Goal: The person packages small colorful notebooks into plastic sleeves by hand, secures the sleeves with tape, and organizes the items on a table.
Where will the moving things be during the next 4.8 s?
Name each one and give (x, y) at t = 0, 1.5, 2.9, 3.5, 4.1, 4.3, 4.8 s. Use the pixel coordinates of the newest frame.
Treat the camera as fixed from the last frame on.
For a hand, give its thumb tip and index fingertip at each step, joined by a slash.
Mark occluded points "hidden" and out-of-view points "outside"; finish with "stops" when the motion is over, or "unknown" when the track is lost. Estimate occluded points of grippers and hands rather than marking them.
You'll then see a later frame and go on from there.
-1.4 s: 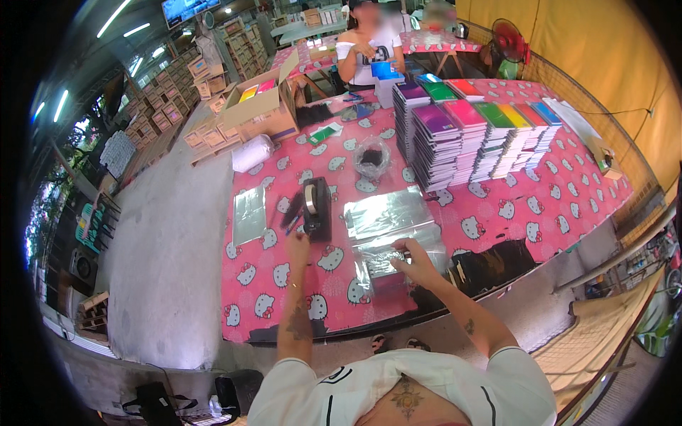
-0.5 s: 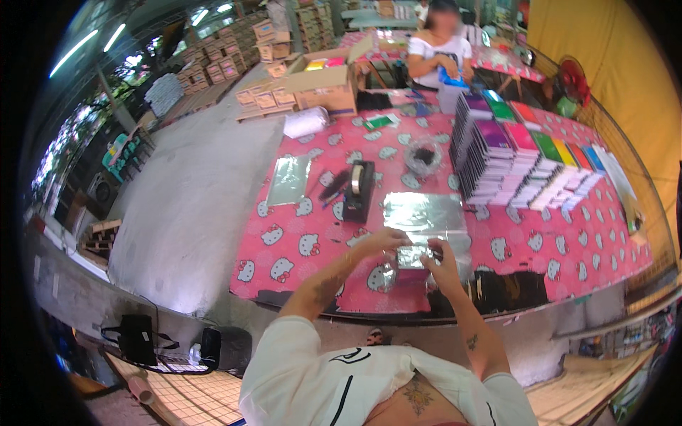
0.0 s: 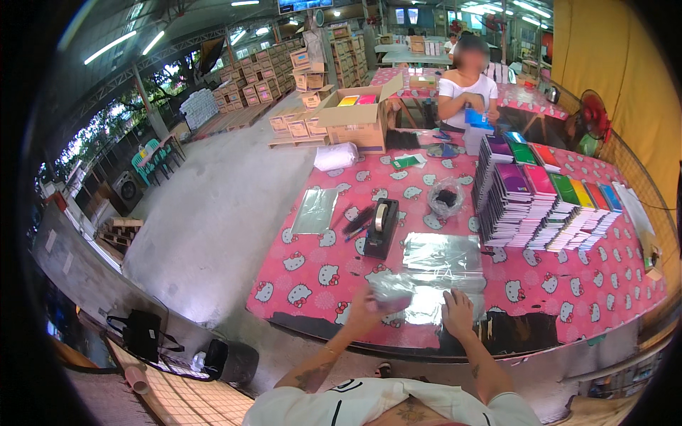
plastic-wrapped purple notebook pack: (390, 293) (295, 251) stops
stack of clear plastic sheets: (442, 275) (456, 272) (445, 274) (451, 274) (466, 276) stops
small blue notebook: (611, 197) (611, 197) (611, 197) (611, 197) (614, 198) (613, 201) (581, 292)
small red notebook: (597, 196) (597, 196) (597, 196) (597, 196) (601, 196) (597, 196) (573, 294)
left hand: (391, 308)/(375, 285) (438, 298)/(430, 278) (448, 321)/(439, 303) (451, 304)/(444, 283) (604, 216)/(608, 201) (597, 210)/(600, 202) (562, 291)/(569, 276)
right hand: (445, 308)/(448, 293) (496, 287)/(496, 280) (446, 304)/(446, 281) (482, 299)/(490, 279) (616, 218)/(615, 203) (612, 221)/(613, 211) (590, 255)/(593, 243)

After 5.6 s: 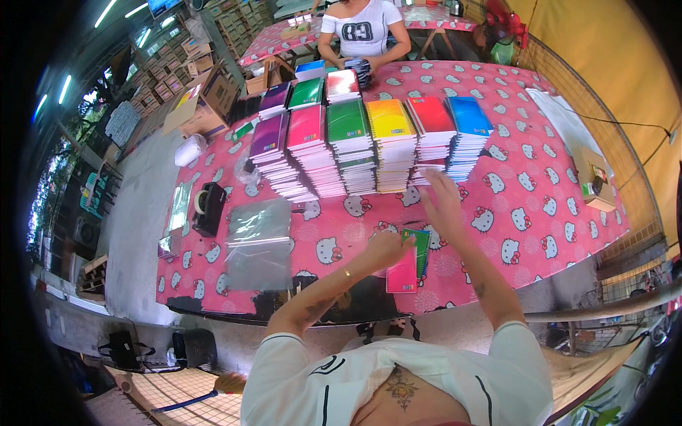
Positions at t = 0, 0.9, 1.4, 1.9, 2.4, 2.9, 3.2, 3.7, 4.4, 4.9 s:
bundle of small colorful notebooks: (406, 262) (406, 262) (406, 262) (406, 262) (406, 262) (404, 258) (385, 276) (356, 272) (353, 277) (265, 279)
small pink notebook: (401, 268) (405, 287) (405, 287) hidden hidden hidden hidden hidden hidden hidden
small blue notebook: (469, 114) (469, 114) (437, 230) (423, 255) (423, 255) hidden hidden hidden hidden hidden
small red notebook: (430, 114) (430, 114) (417, 209) (402, 260) (402, 260) hidden hidden hidden hidden hidden
small purple notebook: (267, 134) (267, 134) (267, 134) (273, 130) (365, 189) (404, 257) (383, 275) hidden hidden hidden
left hand: (408, 236)/(395, 242) (424, 196)/(424, 173) (429, 173)/(424, 165) (307, 158)/(301, 132) (363, 232)/(369, 215) (391, 257)/(388, 249) (369, 296)/(373, 277) (352, 291)/(341, 253) (362, 295)/(351, 254) (258, 272)/(255, 263)
right hand: (422, 196)/(422, 177) (463, 158)/(458, 134) (458, 231)/(458, 222) (446, 244)/(444, 230) (440, 249)/(435, 247) (406, 248)/(408, 243) (392, 263)/(389, 262) (345, 291)/(367, 254) (348, 289)/(359, 258) (313, 234)/(311, 219)

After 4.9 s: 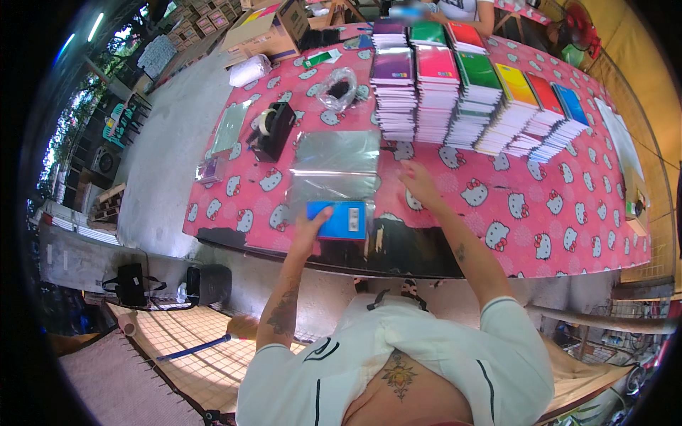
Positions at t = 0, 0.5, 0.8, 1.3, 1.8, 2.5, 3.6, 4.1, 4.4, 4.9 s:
bundle of small colorful notebooks: (337, 220) (320, 239) (323, 237) (328, 232) (337, 241) (355, 241) (350, 195) stops
stack of clear plastic sheets: (335, 176) (333, 178) (328, 155) (499, 207) (490, 212) stops
left hand: (335, 211)/(326, 201) (313, 228)/(319, 223) (315, 226)/(320, 223) (319, 223)/(321, 221) (332, 230)/(329, 227) (347, 231)/(343, 230) (342, 184)/(341, 194) (330, 188)/(329, 189) (330, 192)/(331, 189) (311, 224)/(311, 216)
right hand: (399, 178)/(397, 163) (362, 147)/(363, 142) (386, 138)/(384, 129) (536, 179)/(540, 163) (357, 206)/(357, 192) (348, 197)/(348, 175) (375, 229)/(386, 194) (372, 201)/(378, 196) (374, 201)/(377, 194) (385, 229)/(386, 222)

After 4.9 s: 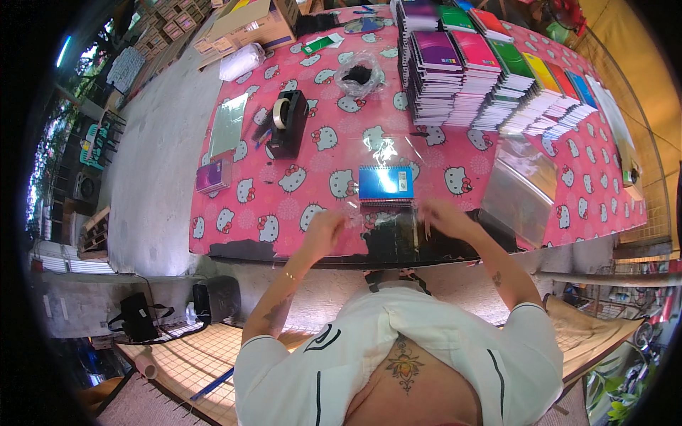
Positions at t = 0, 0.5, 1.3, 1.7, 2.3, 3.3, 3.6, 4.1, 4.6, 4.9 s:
bundle of small colorful notebooks: (386, 185) (388, 183) (387, 182) (388, 178) (387, 183) (387, 182) (387, 183) (395, 179) (393, 174) (394, 173)
single clear plastic sheet: (386, 190) (388, 177) (387, 182) (388, 179) (384, 184) (387, 181) (387, 183) (397, 179) (393, 171) (393, 171)
left hand: (347, 223)/(346, 214) (371, 145)/(370, 140) (379, 185)/(382, 179) (380, 194)/(384, 178) (288, 155)/(266, 145) (371, 177)/(368, 184) (381, 187)/(364, 193) (374, 197)/(376, 181) (391, 193)/(369, 158) (289, 157)/(278, 150)
right hand: (427, 217)/(426, 210) (373, 221)/(379, 196) (369, 219)/(374, 194) (383, 211)/(384, 187) (394, 205)/(390, 186) (394, 204)/(393, 190) (389, 206)/(390, 189) (405, 146)/(399, 159) (406, 187)/(407, 150) (407, 182)/(404, 162)

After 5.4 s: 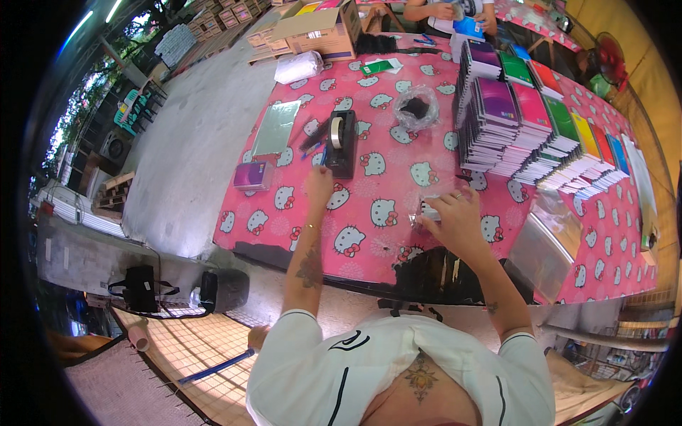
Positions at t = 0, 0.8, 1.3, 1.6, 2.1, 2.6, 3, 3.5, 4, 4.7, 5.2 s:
left hand: (325, 172)/(324, 171) (424, 202)/(429, 196) (441, 194)/(427, 156) (433, 206)/(430, 186) (433, 212)/(435, 198) (399, 170)/(391, 154) (332, 155)/(334, 156) (427, 196)/(424, 186) (436, 188)/(430, 187) (427, 215)/(427, 199) (335, 158)/(335, 158)
right hand: (423, 220)/(429, 201) (456, 224)/(463, 195) (449, 216)/(445, 198) (443, 199)/(438, 181) (445, 216)/(446, 201) (448, 206)/(456, 189) (444, 202)/(453, 186) (445, 203)/(453, 189) (449, 203)/(454, 191) (439, 227)/(442, 202) (428, 228)/(434, 212)

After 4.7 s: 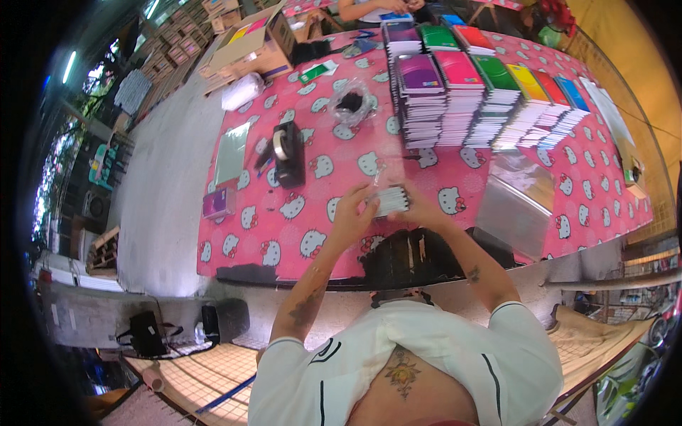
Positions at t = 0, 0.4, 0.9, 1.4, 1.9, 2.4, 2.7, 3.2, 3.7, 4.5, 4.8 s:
left hand: (375, 202)/(373, 187) (283, 171)/(284, 170) (298, 183)/(294, 181) (365, 200)/(371, 195) (387, 194)/(393, 187) (380, 193)/(379, 182) (380, 201)/(383, 186) (387, 200)/(382, 191) (327, 168)/(320, 162) (368, 190)/(363, 184) (387, 191)/(380, 183)
right hand: (390, 211)/(389, 186) (373, 215)/(375, 198) (375, 214)/(380, 203) (398, 184)/(404, 168) (393, 235)/(384, 213) (392, 186)/(390, 172) (393, 200)/(390, 167) (396, 208)/(395, 185) (401, 201)/(402, 183) (396, 200)/(398, 182) (396, 200)/(399, 178)

